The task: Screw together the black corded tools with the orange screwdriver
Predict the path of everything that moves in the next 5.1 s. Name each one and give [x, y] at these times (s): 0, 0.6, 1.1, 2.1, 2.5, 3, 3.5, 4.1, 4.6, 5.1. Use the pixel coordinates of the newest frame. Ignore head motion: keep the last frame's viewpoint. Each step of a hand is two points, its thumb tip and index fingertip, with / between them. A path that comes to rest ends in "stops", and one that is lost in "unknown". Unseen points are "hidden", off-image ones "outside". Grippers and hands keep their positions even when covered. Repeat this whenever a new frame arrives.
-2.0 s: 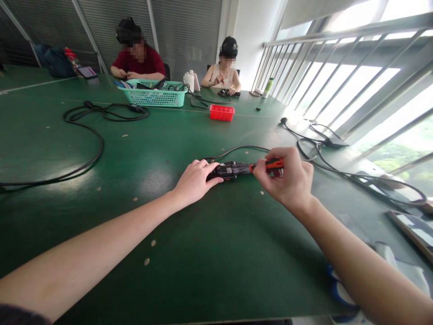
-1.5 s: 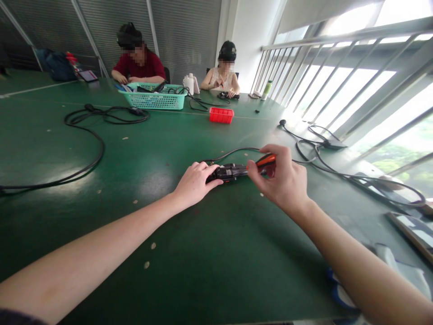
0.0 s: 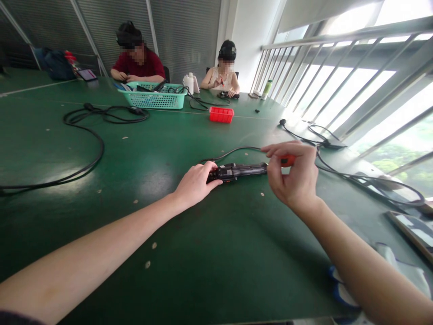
orange screwdriver: [283, 162] [278, 176] [320, 160] [315, 161] [314, 161] [315, 162] [321, 150] [324, 136] [318, 137] [319, 137]
black corded electric tool: [235, 172] [247, 169] [319, 170] [316, 171] stops
right hand: [270, 160]/[273, 154] [240, 177]/[239, 161] [297, 163]/[318, 168] unknown

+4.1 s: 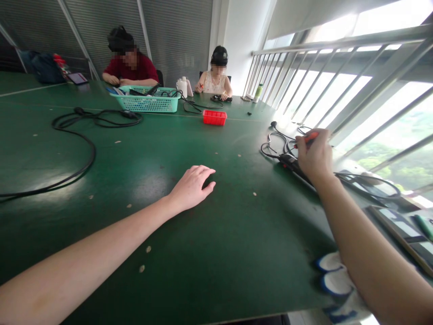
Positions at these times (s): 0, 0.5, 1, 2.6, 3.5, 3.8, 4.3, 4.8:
right hand: [298, 139]/[307, 134] [296, 137]/[303, 139] [297, 139]/[303, 135] [284, 165]/[297, 168] unknown

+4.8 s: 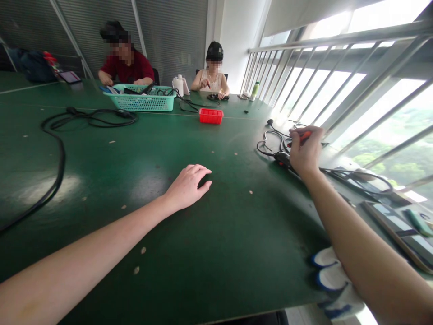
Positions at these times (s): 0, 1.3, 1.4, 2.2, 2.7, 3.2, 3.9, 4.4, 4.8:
orange screwdriver: [302, 137] [302, 139] [303, 139] [302, 140] [305, 139] [315, 137] [302, 156] [255, 168] [240, 179]
black tool casing half: hidden hidden hidden hidden hidden hidden [301, 165] [248, 169] [222, 181]
left hand: [211, 182]/[213, 175] [211, 182]/[213, 175] [211, 182]/[213, 175] [211, 182]/[213, 176] [211, 182]/[213, 176] [211, 182]/[213, 176] [211, 182]/[213, 176] [216, 188]/[212, 165] [215, 180]/[211, 171]
right hand: [298, 134]/[301, 130] [298, 137]/[303, 130] [298, 135]/[301, 132] [298, 140]/[302, 131] [302, 136]/[309, 128] [306, 137]/[308, 131] [286, 163]/[299, 163] [243, 174]/[245, 167] [223, 185]/[222, 175]

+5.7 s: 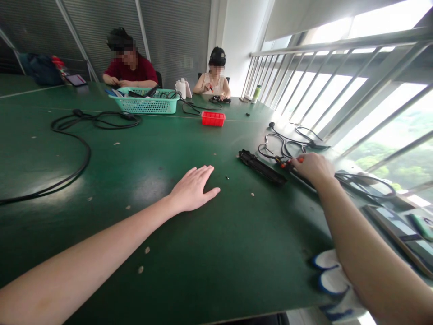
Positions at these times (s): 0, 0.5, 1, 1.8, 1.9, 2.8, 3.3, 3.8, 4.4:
orange screwdriver: [301, 160] [292, 161] [290, 163] [226, 179] [236, 174] [269, 169] [308, 165] [313, 170] [254, 173]
black corded electric tool: [304, 176] [304, 176] [304, 176] [304, 176] [304, 176] [304, 176] [302, 172] [305, 174] [221, 169]
black tool casing half: [262, 168] [262, 168] [262, 168] [262, 168] [262, 168] [258, 171] [301, 168] hidden hidden
small black screw: [227, 177] [227, 177] [227, 177] [215, 176] hidden hidden hidden hidden [223, 192]
left hand: [220, 189]/[214, 168] [220, 191]/[209, 168] [222, 198]/[220, 173] [223, 196]/[218, 172] [222, 193]/[218, 172] [211, 181]/[211, 177] [212, 182]/[212, 175] [224, 202]/[228, 184] [213, 175]/[217, 162]
right hand: [292, 158]/[296, 163] [291, 161]/[297, 162] [291, 161]/[294, 159] [218, 179]/[216, 176] [229, 171]/[227, 169] [259, 176]/[261, 169] [303, 172]/[309, 168] [309, 174]/[317, 171] [245, 174]/[236, 162]

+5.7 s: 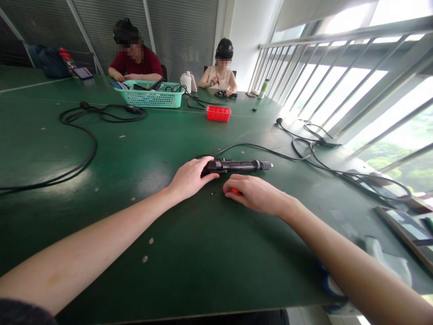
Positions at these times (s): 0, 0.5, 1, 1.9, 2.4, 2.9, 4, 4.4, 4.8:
orange screwdriver: [237, 191] [242, 175] [240, 171] [257, 184] [248, 191] [244, 174] [241, 175] [241, 187] [242, 190]
black corded electric tool: [233, 166] [225, 170] [224, 169] [227, 167] [231, 168] [225, 173] [227, 172] [231, 168] [232, 169]
left hand: [217, 176]/[214, 161] [223, 183]/[215, 167] [225, 184]/[217, 168] [220, 175]/[214, 166] [215, 178]/[215, 164] [218, 185]/[218, 167] [220, 186]/[218, 168] [219, 180]/[215, 166] [222, 187]/[222, 167]
right hand: [228, 195]/[227, 196] [232, 173]/[231, 172] [226, 169]/[231, 171] [227, 179]/[222, 173] [217, 193]/[217, 193] [232, 170]/[231, 169] [228, 172]/[226, 172] [225, 193]/[236, 191] [236, 195]/[238, 196]

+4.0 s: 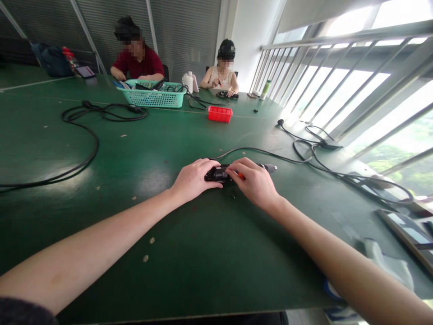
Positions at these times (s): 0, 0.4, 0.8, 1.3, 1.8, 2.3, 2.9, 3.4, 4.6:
orange screwdriver: [242, 175] [242, 187] [243, 191] [242, 180] [240, 183] [252, 171] [247, 175] [239, 175] [236, 176]
left hand: [221, 186]/[219, 168] [220, 180]/[216, 166] [223, 187]/[224, 168] [227, 183]/[228, 179] [219, 171]/[222, 170] [214, 168]/[212, 164] [212, 176]/[210, 169] [209, 178]/[211, 168] [209, 178]/[211, 170]
right hand: [230, 172]/[227, 172] [226, 193]/[237, 191] [237, 195]/[239, 197] [227, 181]/[231, 173] [227, 180]/[225, 170] [241, 173]/[245, 165] [235, 180]/[245, 171] [232, 179]/[237, 171] [230, 183]/[231, 174]

